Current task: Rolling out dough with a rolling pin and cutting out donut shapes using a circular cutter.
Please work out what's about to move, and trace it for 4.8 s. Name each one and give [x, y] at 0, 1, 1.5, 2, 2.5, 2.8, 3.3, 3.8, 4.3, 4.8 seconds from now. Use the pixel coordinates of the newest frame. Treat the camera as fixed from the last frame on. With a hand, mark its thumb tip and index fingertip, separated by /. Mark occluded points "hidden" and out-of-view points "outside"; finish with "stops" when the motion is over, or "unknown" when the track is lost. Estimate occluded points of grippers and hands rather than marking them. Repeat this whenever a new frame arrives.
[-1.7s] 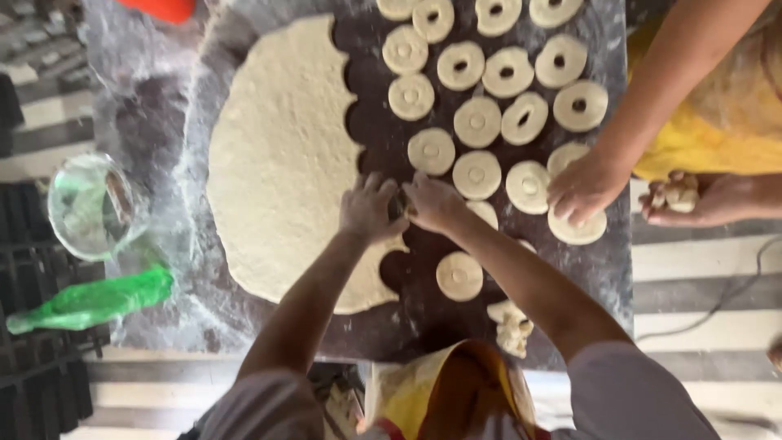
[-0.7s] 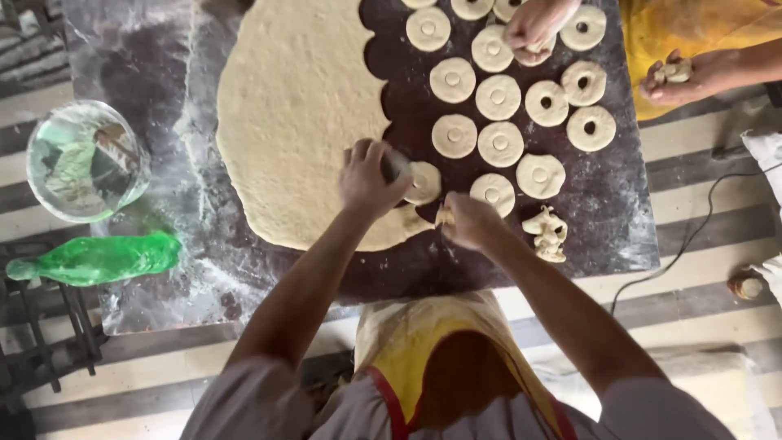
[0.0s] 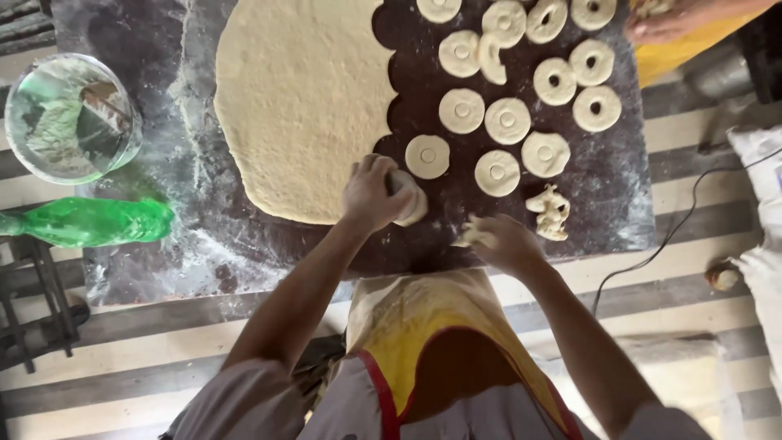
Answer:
metal donut cutter: [403, 193] [468, 246] [415, 230] [344, 221] [341, 218] [349, 215] [292, 86] outside outside outside
rolled dough sheet: [302, 104] [302, 104] [302, 104] [302, 104] [315, 80] [305, 72] [264, 70] stops
pile of dough scraps: [550, 213] [596, 194] [583, 178] [534, 173] stops
left hand: [403, 188]/[394, 173] [471, 233]/[459, 211] [416, 218]/[410, 194] [331, 198]/[348, 183] [327, 200]/[341, 185] [337, 191]/[353, 184] [293, 87]/[271, 56] outside outside outside
right hand: [473, 250]/[476, 238] [592, 200]/[606, 184] [591, 195]/[588, 179] [394, 77]/[415, 54] [394, 44]/[404, 44] [403, 58]/[412, 74] [380, 48]/[386, 47] outside [341, 7]/outside [344, 16]/outside

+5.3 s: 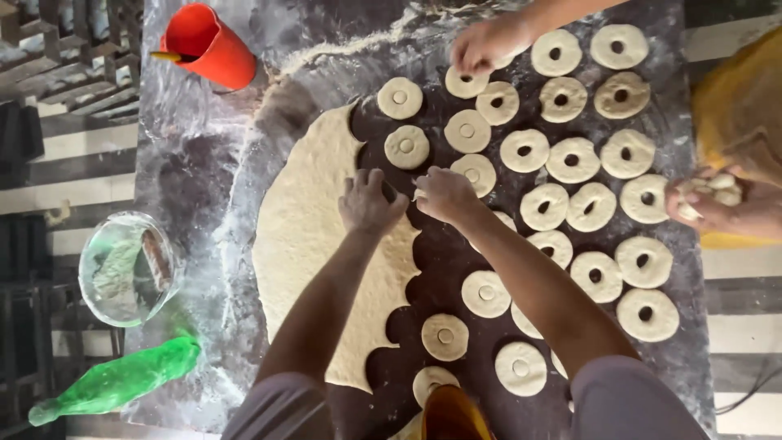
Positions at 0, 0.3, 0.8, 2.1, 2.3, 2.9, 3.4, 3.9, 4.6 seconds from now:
metal donut cutter: [387, 193] [382, 218] [399, 246] [396, 314] [364, 330] [359, 356] outside [335, 341] [339, 119]
pile of dough scraps: [627, 427] [627, 427] [627, 427] [627, 427] [627, 427] [627, 427] [611, 427] [594, 433] [594, 433]
left hand: [401, 200]/[380, 175] [390, 226]/[372, 197] [407, 243]/[393, 220] [402, 314]/[395, 282] [368, 341]/[368, 308] [362, 364]/[356, 333] [363, 425]/[377, 395] [338, 333]/[325, 304] [348, 134]/[334, 103]
right hand: [418, 202]/[421, 190] [434, 252]/[428, 224] [440, 271]/[445, 258] [423, 371]/[435, 356] [408, 392]/[419, 354] outside/[441, 428] [586, 418]/[594, 390] [436, 290]/[435, 278] [355, 121]/[349, 109]

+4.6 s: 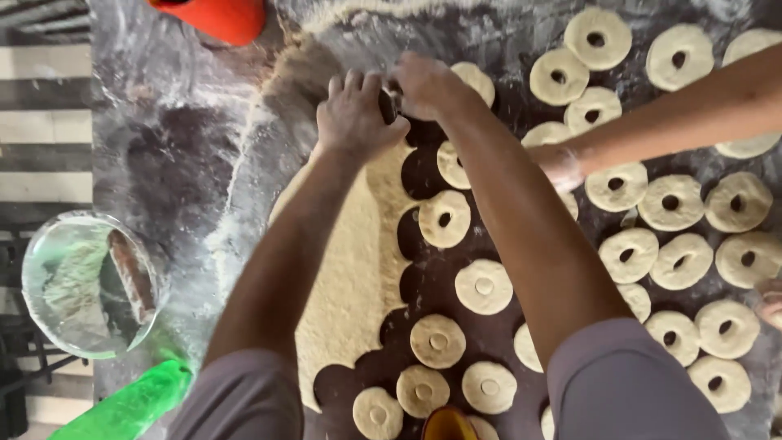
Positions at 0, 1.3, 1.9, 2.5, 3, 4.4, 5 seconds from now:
metal donut cutter: [389, 105] [398, 252] [427, 319] [388, 336] [403, 343] outside [317, 286]
left hand: [401, 129]/[383, 80] [406, 268]/[397, 218] [431, 327]/[417, 292] [407, 361]/[402, 323] [412, 356]/[409, 318] outside/[426, 432] [329, 282]/[301, 247]
right hand: [404, 102]/[396, 84] [416, 254]/[424, 242] [445, 330]/[427, 287] [424, 368]/[422, 314] [428, 409]/[438, 373] outside [466, 313]/[458, 293]

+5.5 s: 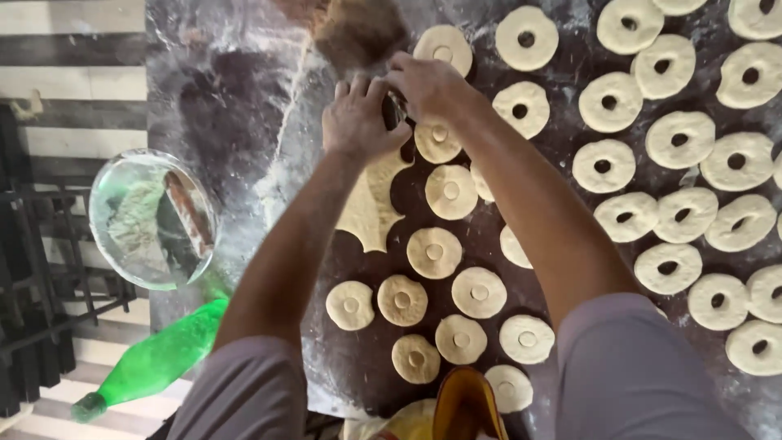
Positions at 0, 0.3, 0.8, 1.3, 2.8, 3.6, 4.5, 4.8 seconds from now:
metal donut cutter: [392, 110] [384, 127] [394, 202] [306, 360] [346, 314] [422, 386] hidden hidden
rolled dough sheet: [370, 196] [370, 196] [370, 196] [354, 267] outside hidden hidden hidden
left hand: [402, 135]/[385, 94] [399, 111]/[368, 84] [412, 189]/[389, 163] [331, 306]/[315, 282] [335, 260]/[315, 244] [685, 427]/[675, 362] outside outside
right hand: [411, 114]/[396, 88] [447, 133]/[451, 117] [418, 187]/[428, 178] [431, 244]/[440, 220] outside [705, 430]/[732, 381] outside outside

